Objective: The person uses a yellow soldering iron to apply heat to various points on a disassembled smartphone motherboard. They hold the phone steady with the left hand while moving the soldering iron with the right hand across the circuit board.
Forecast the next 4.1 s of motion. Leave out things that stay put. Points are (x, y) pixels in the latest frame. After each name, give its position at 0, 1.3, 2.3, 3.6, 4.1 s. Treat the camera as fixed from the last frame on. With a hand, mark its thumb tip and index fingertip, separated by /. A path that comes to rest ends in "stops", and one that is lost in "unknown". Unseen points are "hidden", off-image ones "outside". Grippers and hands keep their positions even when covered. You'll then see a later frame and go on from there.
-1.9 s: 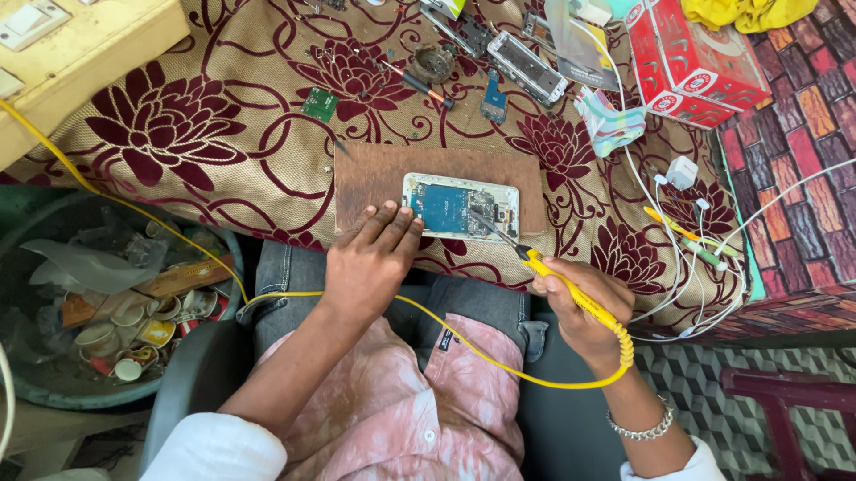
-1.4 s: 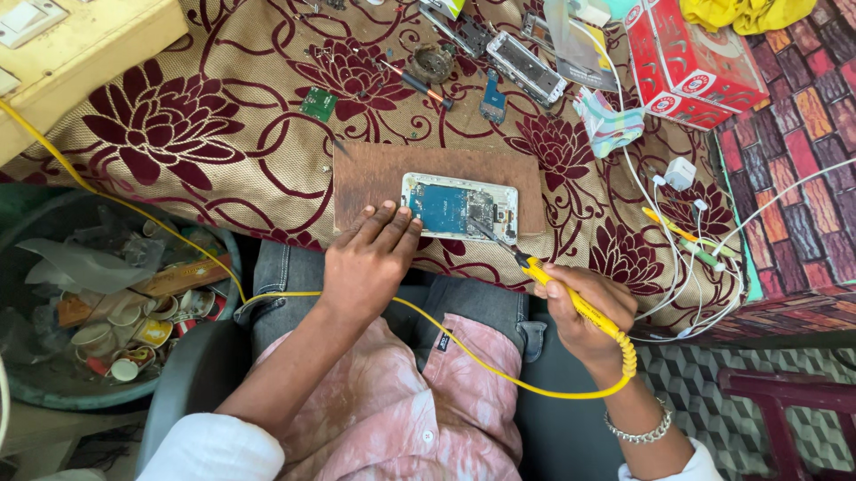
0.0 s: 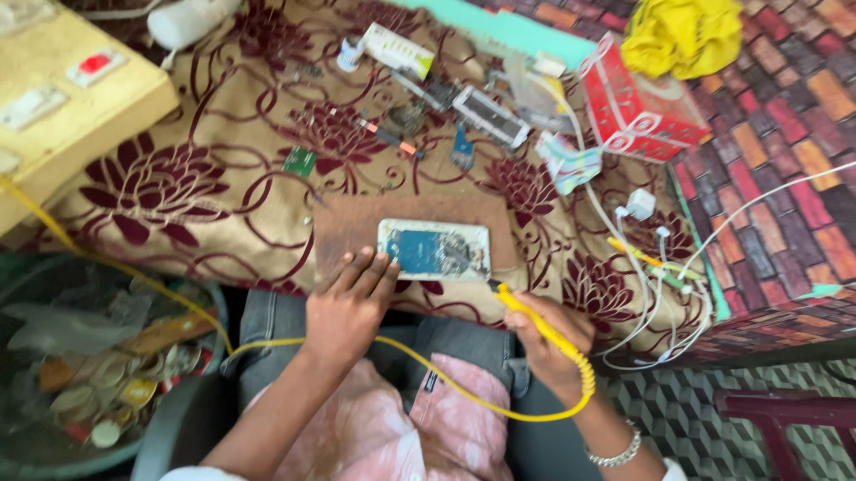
yellow soldering iron: (522, 310) (523, 293) (535, 286) stops
left hand: (382, 292)/(392, 263) (401, 271)/(404, 257) (399, 275)/(411, 260) (391, 274)/(408, 257) (380, 280)/(405, 259)
right hand: (517, 309)/(520, 294) (524, 304)/(529, 284) (527, 287)/(538, 278) (542, 282)/(538, 274) (543, 281)/(539, 272)

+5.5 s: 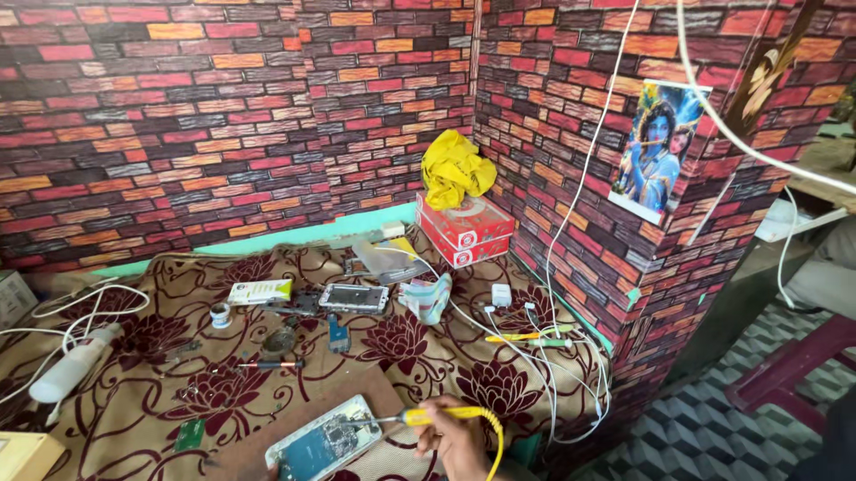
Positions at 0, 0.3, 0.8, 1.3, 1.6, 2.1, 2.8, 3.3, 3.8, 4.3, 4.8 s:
yellow soldering iron: (425, 416) (476, 360) (472, 390) (444, 403) (438, 406) (420, 442) (418, 421) (415, 438) (429, 411) (426, 414) (425, 419)
left hand: (305, 454)/(301, 439) (299, 464)/(294, 450) outside/(300, 470) outside/(304, 452) outside/(297, 452) outside/(293, 450) outside/(294, 450) (289, 478)/(290, 447) outside/(294, 446) outside/(295, 447) (285, 477)/(292, 448)
right hand: (435, 405)/(424, 407) (499, 342)/(474, 353) (494, 368)/(471, 378) (465, 395)/(445, 394) (449, 398)/(434, 393) (414, 443)/(408, 424) (418, 436)/(413, 404) (413, 447)/(409, 423) (430, 413)/(419, 403) (431, 412)/(419, 407) (428, 420)/(417, 409)

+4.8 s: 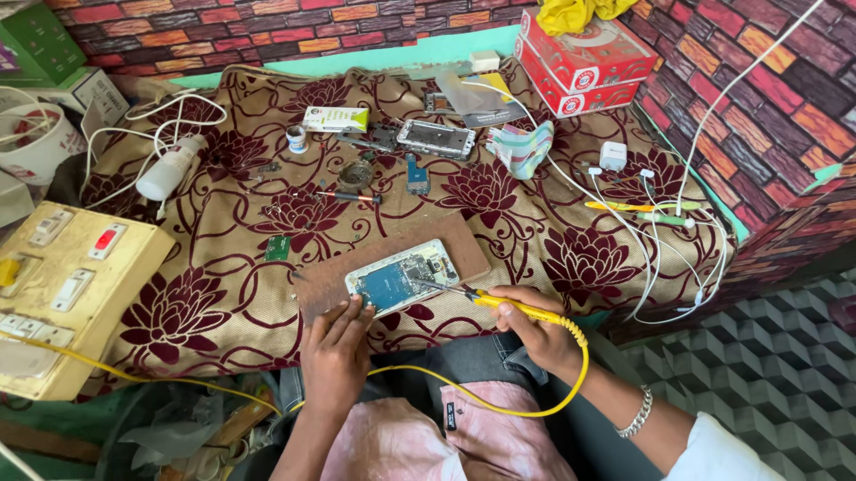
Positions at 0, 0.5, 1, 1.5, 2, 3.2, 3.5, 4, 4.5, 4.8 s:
yellow soldering iron: (500, 303) (498, 310) (495, 315) (490, 316) (491, 315) (484, 321) stops
right hand: (504, 305)/(492, 293) (498, 315)/(488, 298) (496, 320)/(488, 302) (492, 323)/(484, 303) (492, 321)/(484, 302) (487, 326)/(478, 306) stops

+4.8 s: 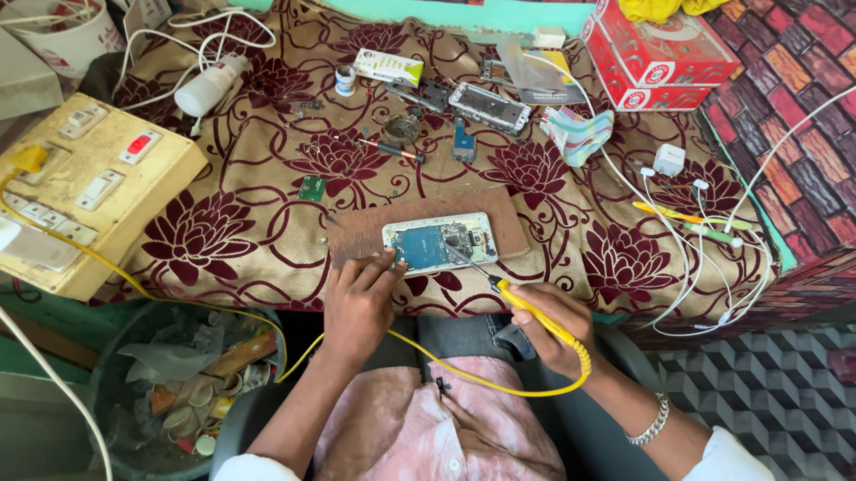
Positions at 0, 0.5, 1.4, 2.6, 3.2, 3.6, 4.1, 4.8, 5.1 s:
yellow soldering iron: (519, 302) (538, 294) (531, 288) (521, 288) (521, 295) (518, 306) (526, 300) (537, 287) (541, 281)
left hand: (382, 293)/(402, 264) (386, 296)/(402, 263) (397, 281)/(391, 269) (395, 289)/(403, 262) (392, 286)/(402, 264) (392, 288)/(401, 263) (392, 289)/(401, 263) (387, 290)/(401, 260) (385, 293)/(401, 262)
right hand: (521, 310)/(516, 290) (544, 295)/(534, 278) (535, 296)/(527, 275) (516, 301)/(518, 272) (519, 305)/(515, 281) (516, 311)/(510, 290) (525, 305)/(522, 284) (541, 294)/(530, 275) (549, 284)/(535, 266)

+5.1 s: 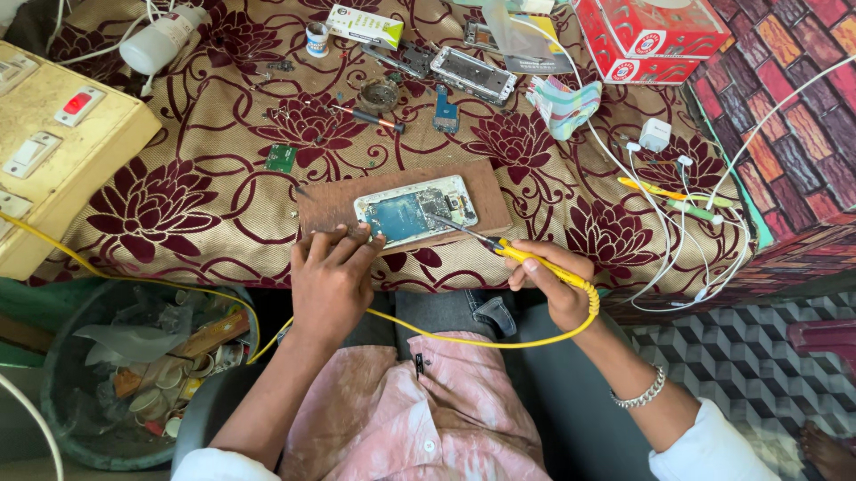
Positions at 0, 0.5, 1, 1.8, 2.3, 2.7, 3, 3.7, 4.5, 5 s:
yellow soldering iron: (523, 258) (523, 255) (521, 255) (520, 255) (519, 262) (512, 267) (512, 267) (506, 262) (510, 264) (502, 279)
right hand: (531, 261)/(517, 243) (535, 257)/(519, 240) (534, 258)/(517, 242) (534, 256)/(516, 242) (524, 265)/(512, 247) (513, 273)/(504, 253) (515, 274)/(506, 252) (510, 271)/(502, 246) (512, 274)/(504, 251) (501, 287)/(493, 264)

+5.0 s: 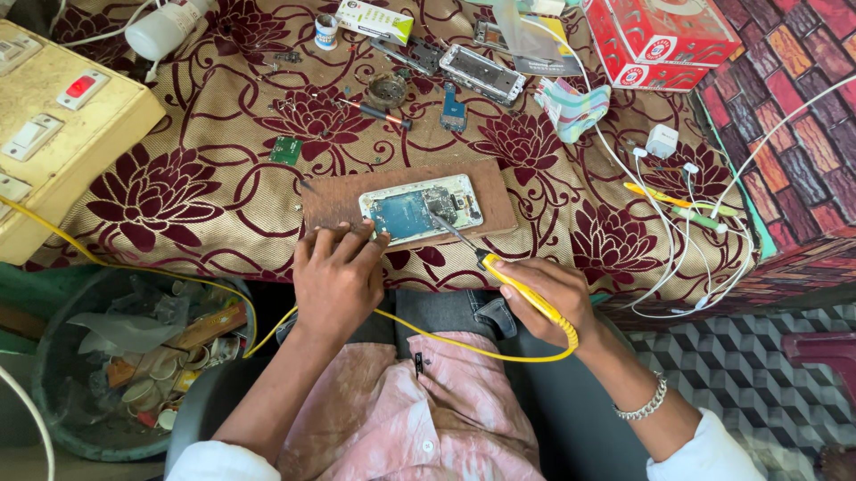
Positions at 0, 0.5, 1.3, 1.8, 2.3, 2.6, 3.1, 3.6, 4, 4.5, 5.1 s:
yellow soldering iron: (508, 278) (513, 281) (511, 286) (506, 285) (506, 280) (512, 261) (511, 260) (503, 260) (498, 258) (535, 232) (526, 229)
right hand: (507, 286)/(500, 263) (514, 285)/(508, 264) (510, 292)/(503, 271) (502, 290)/(499, 269) (503, 286)/(505, 264) (504, 275)/(508, 251) (503, 275)/(512, 244) (494, 284)/(500, 250) (493, 286)/(500, 247) (575, 234)/(535, 248) (554, 233)/(529, 214)

